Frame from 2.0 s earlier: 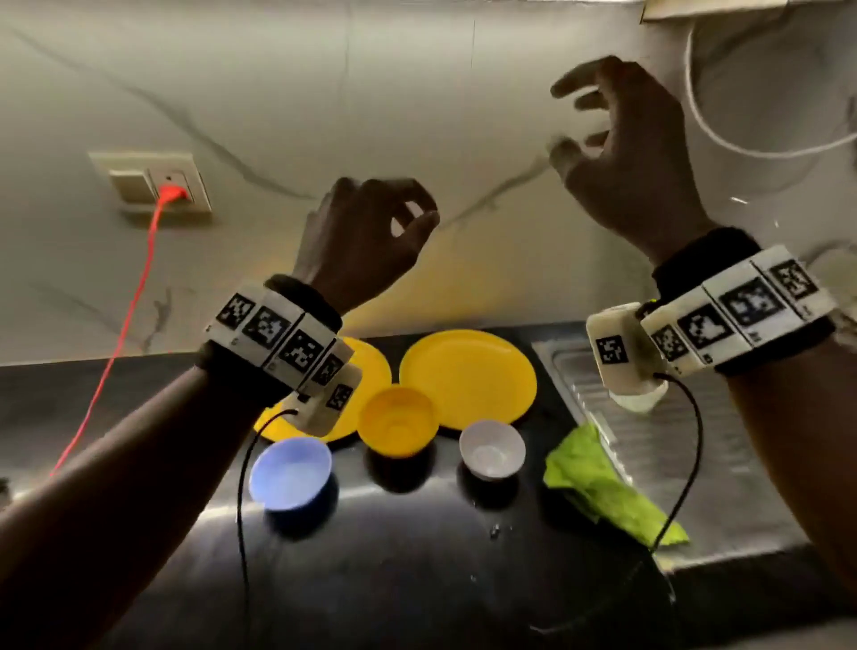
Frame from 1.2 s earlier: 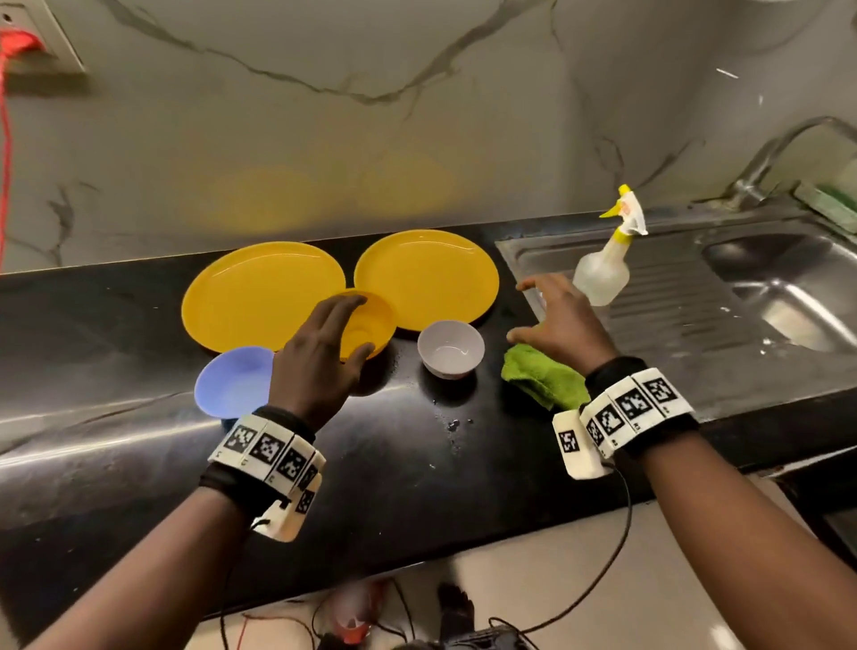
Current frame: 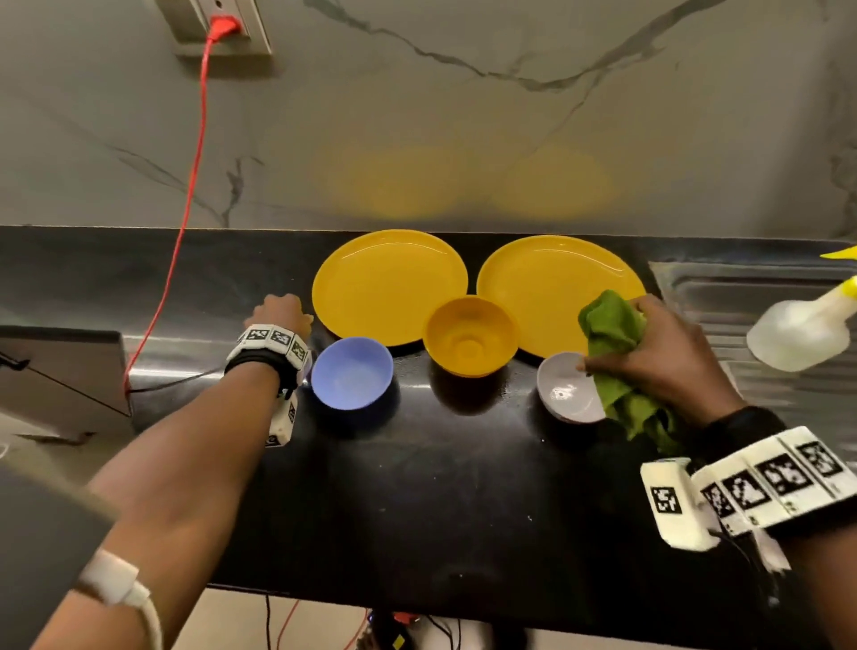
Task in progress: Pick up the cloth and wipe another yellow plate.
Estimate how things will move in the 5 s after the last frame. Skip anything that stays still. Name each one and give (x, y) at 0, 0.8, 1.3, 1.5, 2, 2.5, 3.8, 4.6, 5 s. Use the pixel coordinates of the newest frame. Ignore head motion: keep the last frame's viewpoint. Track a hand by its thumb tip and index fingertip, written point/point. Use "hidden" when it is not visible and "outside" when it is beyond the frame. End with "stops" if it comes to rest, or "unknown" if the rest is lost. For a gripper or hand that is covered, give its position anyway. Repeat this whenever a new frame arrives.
green cloth: (621, 365) (515, 321) (503, 301) (491, 280) (325, 479) (231, 493) (348, 476) (296, 609) (321, 544)
yellow plate: (390, 287) (378, 275) (350, 249) (342, 249) (359, 349) (367, 377) (457, 427) (425, 455) (447, 422)
left hand: (308, 318)/(292, 315) (304, 295)/(286, 283) (270, 242)/(266, 234) (259, 237)/(237, 199) (260, 269)/(277, 238) (175, 293)/(280, 253) (335, 359)/(378, 300) (283, 355)/(364, 287) (311, 337)/(355, 294)
right hand: (577, 363)/(611, 323) (536, 338)/(541, 310) (523, 313)/(532, 296) (532, 296)/(538, 275) (407, 359)/(406, 322) (268, 463)/(278, 351) (379, 315)/(389, 288) (325, 420)/(334, 394) (343, 346)/(371, 311)

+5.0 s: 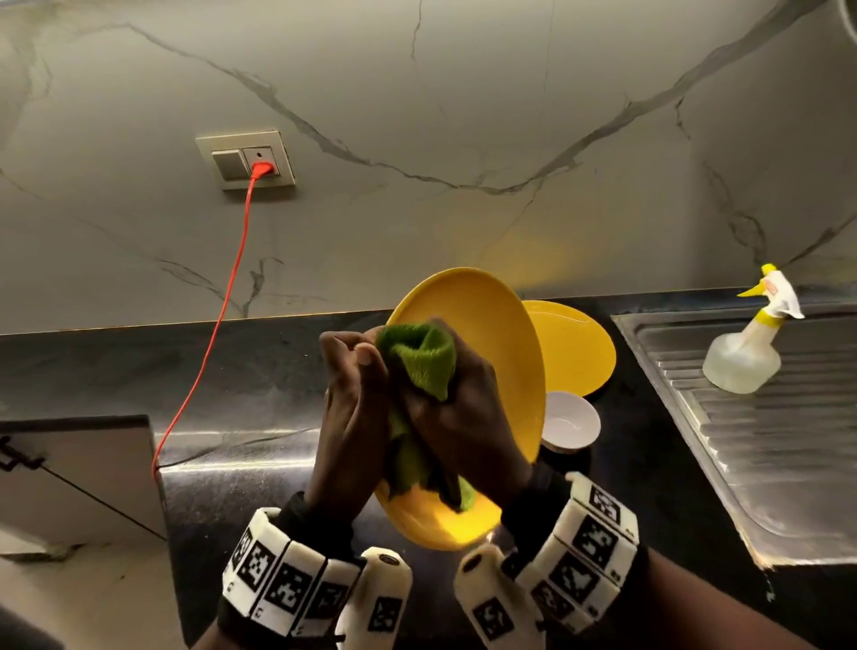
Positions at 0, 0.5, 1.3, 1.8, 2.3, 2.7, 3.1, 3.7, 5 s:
green cloth: (416, 389) (414, 380) (398, 430) (404, 423) (415, 394) (427, 369) (412, 419) (449, 358) (428, 368)
yellow plate: (459, 407) (463, 409) (448, 406) (440, 415) (451, 399) (457, 412) (458, 411) (459, 426) (459, 406)
left hand: (369, 350)/(383, 337) (375, 350)/(399, 332) (363, 357)/(391, 327) (378, 348)/(391, 332) (395, 363)/(384, 347) (393, 352)/(409, 319) (382, 364)/(402, 339) (398, 382)/(412, 355) (403, 390)/(399, 339)
right hand: (385, 362)/(398, 344) (392, 356)/(399, 341) (374, 407)/(378, 396) (380, 398)/(382, 381) (397, 376)/(396, 359) (411, 340)/(418, 328) (383, 406)/(389, 382) (435, 320)/(448, 315) (414, 353)/(414, 318)

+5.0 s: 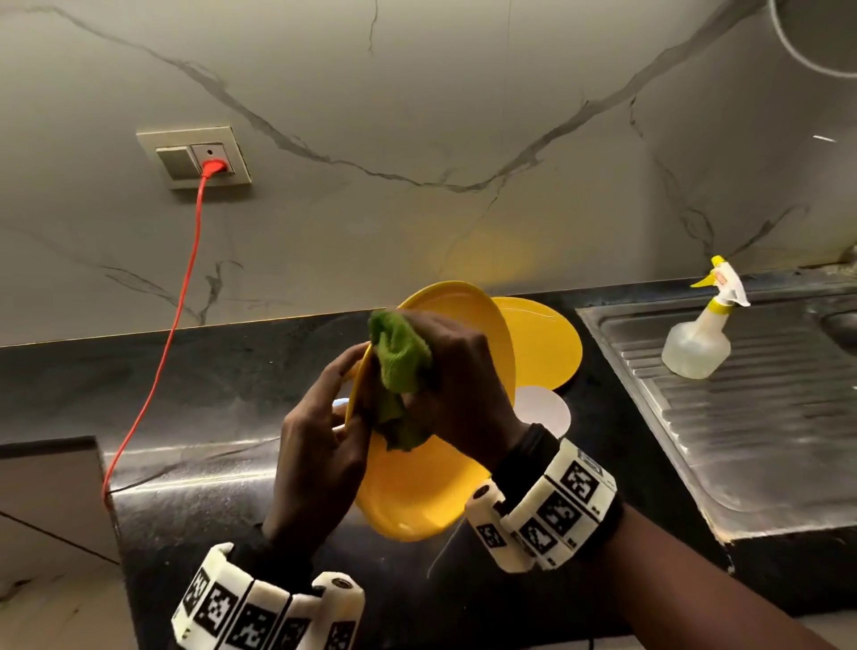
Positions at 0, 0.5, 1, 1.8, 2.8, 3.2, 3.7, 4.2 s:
green cloth: (399, 373) (445, 347) (444, 349) (445, 355) (393, 390) (450, 354) (383, 402) (485, 354)
yellow plate: (433, 410) (422, 427) (414, 429) (413, 438) (405, 441) (412, 436) (408, 444) (397, 413)
left hand: (374, 397)/(368, 345) (372, 396)/(371, 338) (358, 399)/(357, 362) (341, 415)/(356, 366) (356, 395)/(375, 353) (338, 392)/(355, 360) (353, 385)/(372, 357) (300, 370)/(320, 356)
right hand: (384, 358)/(382, 322) (452, 301)/(462, 302) (449, 316)/(460, 334) (444, 322)/(454, 338) (383, 367)/(374, 342) (450, 314)/(459, 327) (375, 378)/(361, 349) (479, 317)/(498, 310)

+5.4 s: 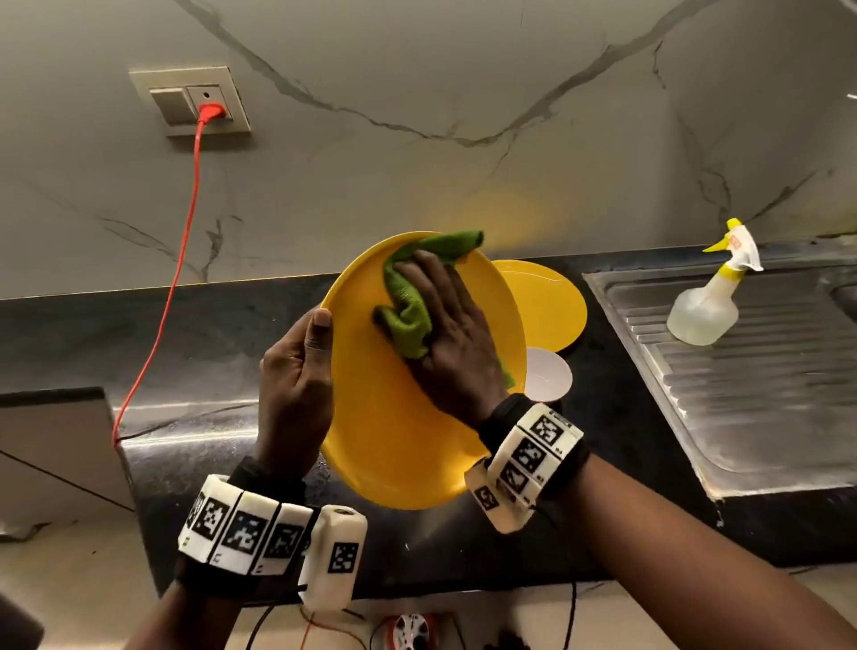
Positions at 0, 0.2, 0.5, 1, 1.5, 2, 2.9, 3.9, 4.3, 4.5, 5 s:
green cloth: (415, 302) (417, 304) (371, 347) (424, 292) (459, 305) (440, 274) (464, 300) (341, 429) (417, 418) (445, 365) (347, 390)
yellow plate: (422, 370) (423, 365) (421, 375) (420, 370) (389, 355) (412, 370) (391, 369) (396, 315) (366, 317) (373, 317) (392, 324)
left hand: (322, 316)/(352, 338) (325, 305)/(357, 328) (333, 313)/(368, 317) (332, 318)/(357, 321) (306, 311)/(334, 311) (321, 313)/(347, 324) (314, 311)/(333, 305) (295, 292)/(311, 327) (263, 292)/(281, 329) (270, 293)/(286, 331) (298, 296)/(314, 327)
right hand: (395, 324)/(407, 265) (384, 337)/(409, 264) (366, 392)/(351, 342) (413, 312)/(416, 273) (455, 328)/(450, 285) (439, 296)/(424, 260) (453, 317)/(453, 284) (330, 454)/(327, 398) (406, 423)/(406, 378) (442, 339)/(452, 316) (333, 392)/(335, 342)

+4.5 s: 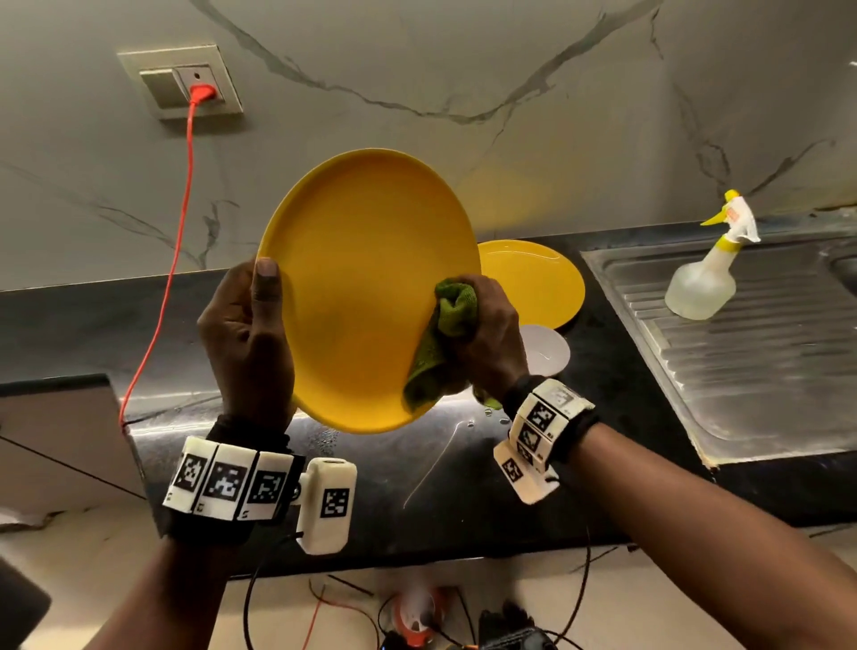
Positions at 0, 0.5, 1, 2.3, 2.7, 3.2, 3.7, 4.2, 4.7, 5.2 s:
green cloth: (443, 340) (347, 364) (393, 360) (443, 362) (354, 360) (407, 356) (357, 315) (346, 395) (460, 285) (360, 343)
yellow plate: (370, 290) (389, 295) (381, 307) (374, 304) (402, 319) (385, 317) (386, 323) (385, 302) (385, 291) (388, 291)
left hand: (267, 267)/(284, 303) (295, 268)/(311, 299) (286, 283)/(306, 300) (274, 274)/(289, 309) (311, 289)/(331, 278) (292, 297)/(312, 303) (316, 282)/(322, 251) (297, 275)/(293, 243) (303, 280)/(299, 239) (308, 274)/(301, 239)
right hand: (440, 314)/(449, 291) (333, 366)/(333, 316) (391, 354)/(382, 319) (439, 373)/(430, 329) (333, 364)/(332, 311) (407, 349)/(403, 302) (340, 295)/(344, 265) (333, 406)/(319, 344) (453, 296)/(451, 260) (337, 349)/(335, 300)

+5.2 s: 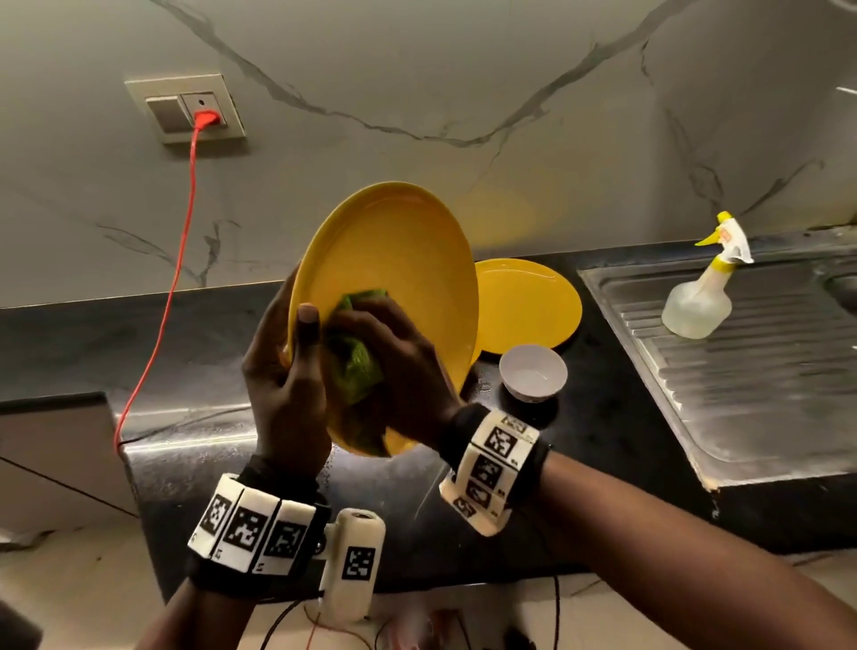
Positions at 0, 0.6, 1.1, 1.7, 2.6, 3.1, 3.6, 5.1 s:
green cloth: (356, 367) (390, 345) (357, 321) (340, 359) (344, 331) (389, 317) (423, 305) (452, 370)
yellow plate: (383, 318) (390, 334) (391, 335) (383, 317) (394, 339) (380, 332) (368, 327) (338, 303)
left hand: (303, 303)/(298, 266) (310, 309)/(311, 277) (295, 290)/(314, 256) (272, 297)/(307, 258) (288, 295)/(310, 266) unknown
right hand: (332, 374)/(332, 325) (358, 361)/(378, 291) (326, 316)/(345, 247) (312, 359)/(312, 293) (300, 336)/(328, 249) unknown

